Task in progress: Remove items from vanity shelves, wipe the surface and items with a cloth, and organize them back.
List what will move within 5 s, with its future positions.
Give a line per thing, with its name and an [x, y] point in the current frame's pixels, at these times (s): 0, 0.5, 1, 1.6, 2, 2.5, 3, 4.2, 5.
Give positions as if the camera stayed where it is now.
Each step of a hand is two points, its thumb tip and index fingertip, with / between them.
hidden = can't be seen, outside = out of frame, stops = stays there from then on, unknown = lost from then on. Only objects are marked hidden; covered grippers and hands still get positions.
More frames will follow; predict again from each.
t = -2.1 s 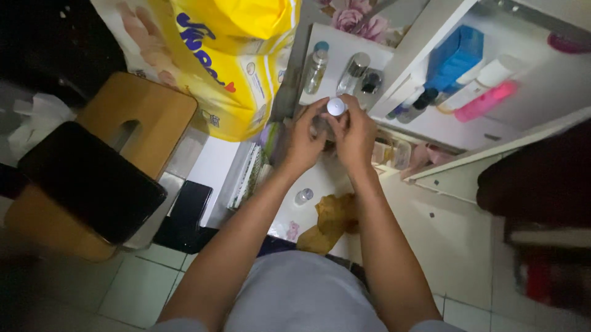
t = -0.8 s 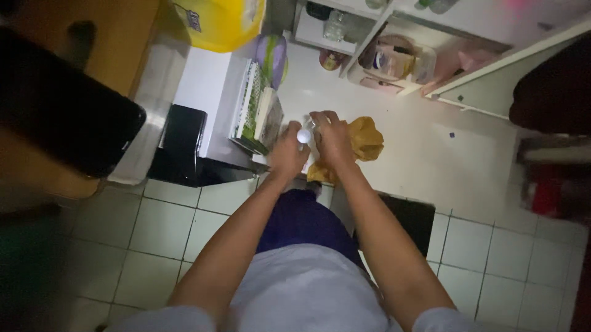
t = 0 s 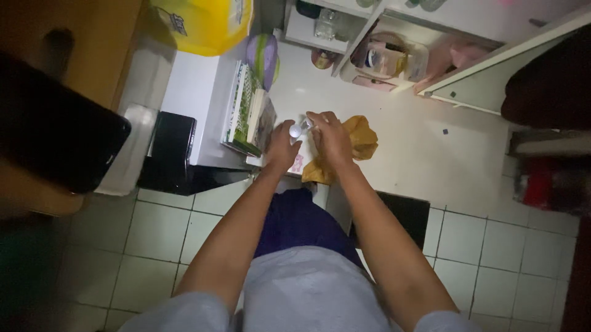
slim clear bottle with silver cap: outside outside outside outside outside [320, 29] [342, 124] [316, 185] [314, 186]
left hand: [299, 143]/[293, 122] [302, 82]/[294, 50] outside outside outside [334, 40]/[322, 13] [345, 141]/[339, 115] [301, 192]/[299, 163] [335, 147]/[333, 112]
right hand: [316, 132]/[309, 113] [317, 80]/[314, 42] outside outside outside [330, 57]/[330, 15] [343, 145]/[353, 114] [308, 191]/[319, 181] [362, 135]/[368, 115]

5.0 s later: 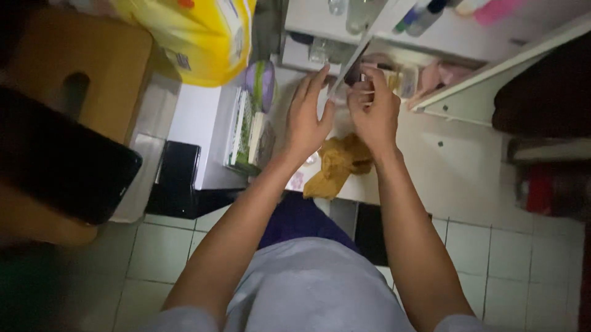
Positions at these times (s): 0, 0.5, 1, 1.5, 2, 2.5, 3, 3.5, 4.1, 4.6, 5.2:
tall clear bottle with silver cap: [337, 6] outside outside [352, 35] [338, 113] [321, 125] [320, 128] stops
glass perfume bottle with black top: [362, 16] [362, 16] [362, 16] [362, 16] [362, 16] [362, 16] [362, 16] [362, 16] outside outside [337, 74]
left hand: [329, 102]/[325, 65] [346, 13]/outside outside [350, 56]/[339, 31] [324, 122]/[324, 104] [307, 132]/[306, 118] [307, 126]/[306, 112] [342, 62]/[337, 36] [376, 17]/outside [374, 8]/outside [343, 85]/[332, 49]
right hand: [354, 92]/[359, 71] [360, 40]/outside [364, 23]/outside [355, 63]/[360, 24] [335, 118]/[344, 107] [316, 129]/[325, 118] [319, 132]/[327, 119] [351, 65]/[361, 32] [391, 33]/outside [381, 37]/outside [339, 97]/[347, 37]

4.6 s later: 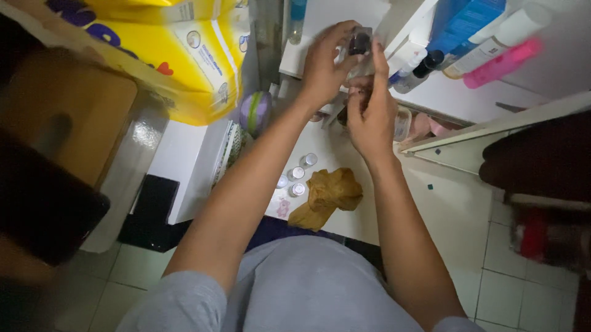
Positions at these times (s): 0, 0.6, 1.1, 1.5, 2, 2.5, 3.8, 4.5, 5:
glass perfume bottle with black top: [356, 48] [325, 113] [319, 161] [331, 181] [349, 169] [348, 160] [348, 161] [343, 161] [343, 161]
left hand: [358, 60]/[355, 23] [323, 129]/[314, 96] [313, 178]/[310, 147] [323, 199]/[323, 168] [325, 174]/[325, 153] [328, 170]/[332, 151] [328, 171]/[333, 154] [329, 180]/[333, 157] [329, 172]/[334, 147]
right hand: [360, 90]/[380, 46] [318, 141]/[326, 90] [306, 188]/[311, 146] [320, 201]/[327, 172] [349, 179]/[360, 162] [348, 166]/[357, 150] [347, 168]/[356, 150] [346, 199]/[348, 179] [367, 181]/[368, 185]

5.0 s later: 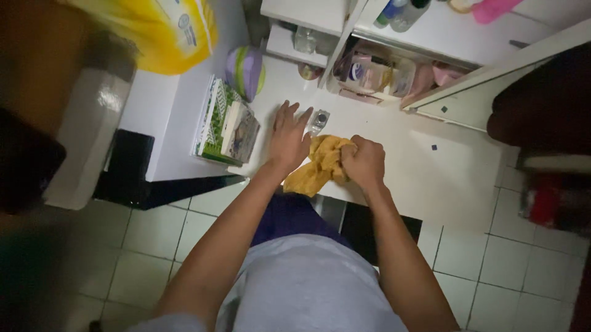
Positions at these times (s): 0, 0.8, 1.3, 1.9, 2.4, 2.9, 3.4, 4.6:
small bottle with blue cap: hidden outside outside outside outside [351, 81] [343, 144] [323, 162]
mustard yellow cloth: [323, 163] [346, 93] [335, 55] [329, 51] [335, 80] [351, 139] [358, 176] [349, 184]
left hand: [306, 136]/[309, 108] [308, 18]/outside outside outside outside [337, 101]/[339, 73] [339, 158]/[339, 141] [328, 170]/[326, 160]
right hand: [347, 144]/[350, 149] [366, 43]/[352, 47] outside outside outside [346, 94]/[353, 86] [365, 158]/[368, 142] [367, 164]/[368, 155]

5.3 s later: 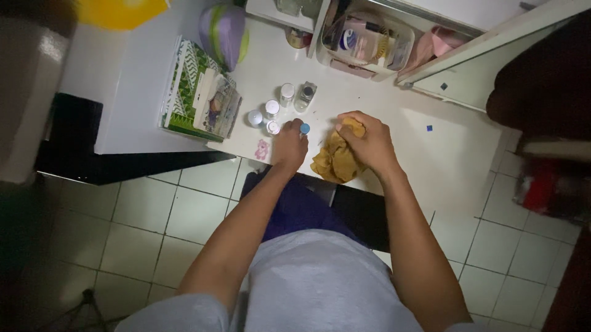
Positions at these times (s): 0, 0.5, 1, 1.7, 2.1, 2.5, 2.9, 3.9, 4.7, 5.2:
small bottle with blue cap: [304, 130] [298, 114] stops
mustard yellow cloth: [338, 154] [337, 156] [369, 122] [328, 96] outside [207, 12] [208, 20] outside outside [204, 12]
left hand: [304, 138]/[301, 124] [308, 138]/[293, 112] [365, 138]/[356, 99] [320, 69]/[326, 38] [284, 86]/[281, 46] [183, 8]/outside outside outside outside outside
right hand: [338, 128]/[341, 119] [337, 127]/[339, 116] [379, 98]/[387, 67] [354, 71]/outside outside [169, 39]/outside [196, 29]/[248, 7] [220, 8]/outside outside [151, 33]/outside

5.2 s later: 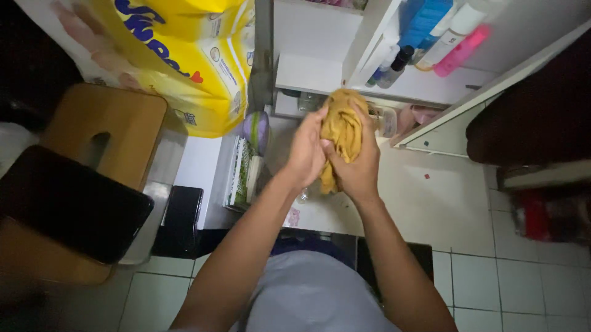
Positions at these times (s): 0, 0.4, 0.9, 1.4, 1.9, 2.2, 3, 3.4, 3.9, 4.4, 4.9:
mustard yellow cloth: [343, 132] [321, 89] [305, 71] [300, 75] [287, 79] [291, 61] [294, 58] [278, 68] [287, 70] [283, 78] [260, 72]
left hand: [320, 112]/[340, 104] [295, 91]/[286, 84] [267, 76]/[281, 84] [257, 74]/[269, 79] [257, 72]/[275, 73] [260, 76]/[271, 75] [283, 78]/[259, 72] [269, 79]/[277, 81] [265, 74]/[275, 81] [253, 83]/[265, 84] [251, 81]/[260, 84]
right hand: [320, 144]/[351, 104] [329, 117]/[331, 74] [303, 87]/[314, 65] [302, 92]/[302, 66] [294, 85]/[293, 59] [288, 70]/[294, 51] [287, 71]/[304, 48] [283, 83]/[284, 59] [283, 80]/[291, 57] [294, 66]/[294, 44] [268, 70]/[263, 52]

